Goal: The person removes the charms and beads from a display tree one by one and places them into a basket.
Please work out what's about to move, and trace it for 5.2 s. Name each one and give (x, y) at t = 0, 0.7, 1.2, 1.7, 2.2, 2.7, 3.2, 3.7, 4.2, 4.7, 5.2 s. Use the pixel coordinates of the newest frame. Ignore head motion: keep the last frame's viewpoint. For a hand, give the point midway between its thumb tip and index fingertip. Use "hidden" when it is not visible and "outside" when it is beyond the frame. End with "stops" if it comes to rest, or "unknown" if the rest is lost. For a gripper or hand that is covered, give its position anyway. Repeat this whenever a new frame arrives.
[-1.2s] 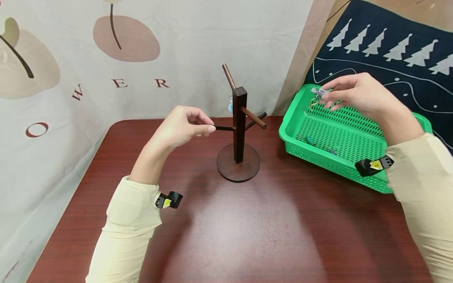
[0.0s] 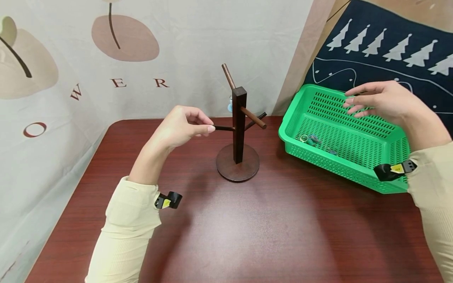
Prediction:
left hand: (206, 129) (206, 129) (206, 129) (206, 129) (205, 129) (205, 128) (204, 121) (205, 113) (205, 111) (210, 108) (217, 108)
right hand: (340, 98) (318, 101) (294, 106) (270, 112) (259, 115) (260, 118) (262, 123) (264, 129) (262, 135) (259, 141) (253, 148)

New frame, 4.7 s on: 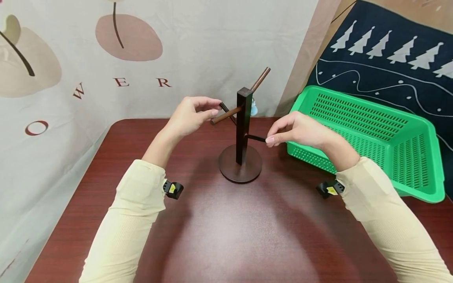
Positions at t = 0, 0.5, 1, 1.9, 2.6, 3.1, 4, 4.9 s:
light blue figurine keychain: (254, 108) (254, 108) (254, 108) (254, 108) (254, 108) (256, 112) (260, 109) (272, 96)
left hand: (213, 108) (220, 108) (209, 119) (200, 118) stops
right hand: (262, 142) (256, 149) (256, 149) (257, 148) (254, 116) (249, 114) (254, 116) (265, 104)

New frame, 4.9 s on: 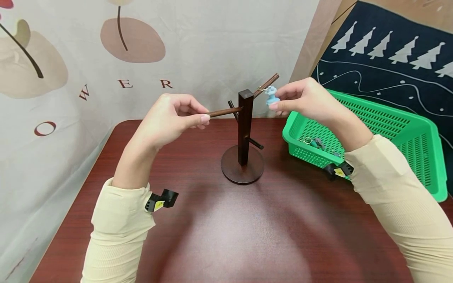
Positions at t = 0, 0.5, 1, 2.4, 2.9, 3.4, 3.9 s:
light blue figurine keychain: (272, 96) (282, 90) (290, 84) (336, 83) (349, 88) (355, 98) (355, 105)
right hand: (266, 104) (276, 96) (284, 93) (327, 93) (340, 97) (344, 107) (344, 112)

